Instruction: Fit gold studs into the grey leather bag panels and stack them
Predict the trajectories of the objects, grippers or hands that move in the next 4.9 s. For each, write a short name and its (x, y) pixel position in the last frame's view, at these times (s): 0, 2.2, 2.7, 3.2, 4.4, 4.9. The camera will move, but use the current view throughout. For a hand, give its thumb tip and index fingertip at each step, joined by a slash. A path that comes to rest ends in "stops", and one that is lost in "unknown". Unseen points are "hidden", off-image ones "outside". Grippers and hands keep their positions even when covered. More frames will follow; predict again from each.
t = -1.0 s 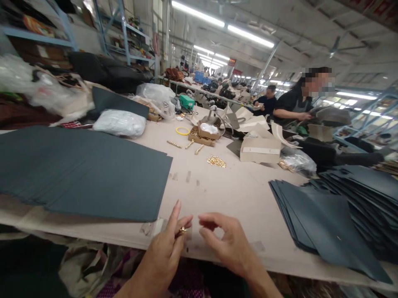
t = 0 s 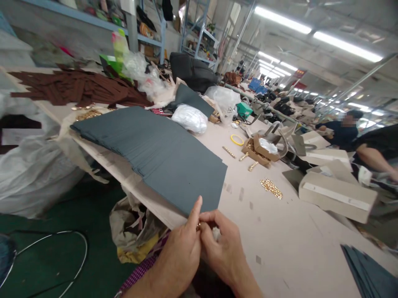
grey leather panel: (183, 174) hidden hidden (252, 228) (252, 242) (258, 220)
right hand: (206, 224)/(199, 226) (286, 203)/(281, 198) (284, 196)/(280, 197) (271, 217)/(266, 215) (231, 230)/(229, 233) (242, 224)/(247, 211)

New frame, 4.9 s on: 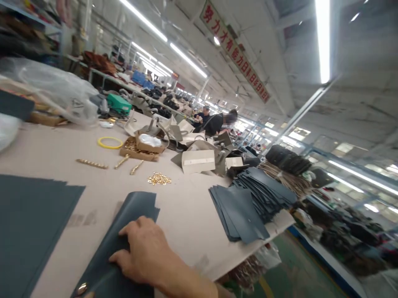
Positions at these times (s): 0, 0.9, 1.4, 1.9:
grey leather panel: (118, 244) (200, 214) stops
grey leather panel: (31, 232) (31, 232) (31, 232) outside
right hand: (103, 265)/(117, 236) (196, 234)/(191, 228) outside outside

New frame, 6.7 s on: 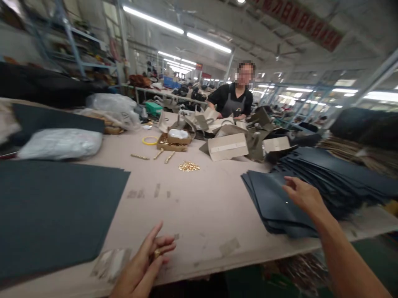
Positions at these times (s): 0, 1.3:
handful of gold studs: (158, 251) (65, 288)
left hand: (154, 253)/(154, 227) (65, 292)/(69, 248)
right hand: (279, 187)/(278, 181) (73, 285)/(49, 295)

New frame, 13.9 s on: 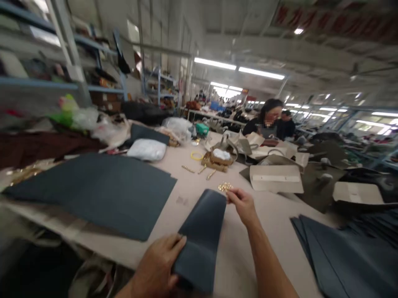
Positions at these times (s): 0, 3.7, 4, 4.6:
grey leather panel: hidden (377, 297) (355, 287) (355, 287)
handful of gold studs: hidden hidden (198, 271) (151, 285)
right hand: (228, 204)/(227, 208) (317, 270)/(307, 261) (292, 260)/(285, 254) (156, 290)/(148, 289)

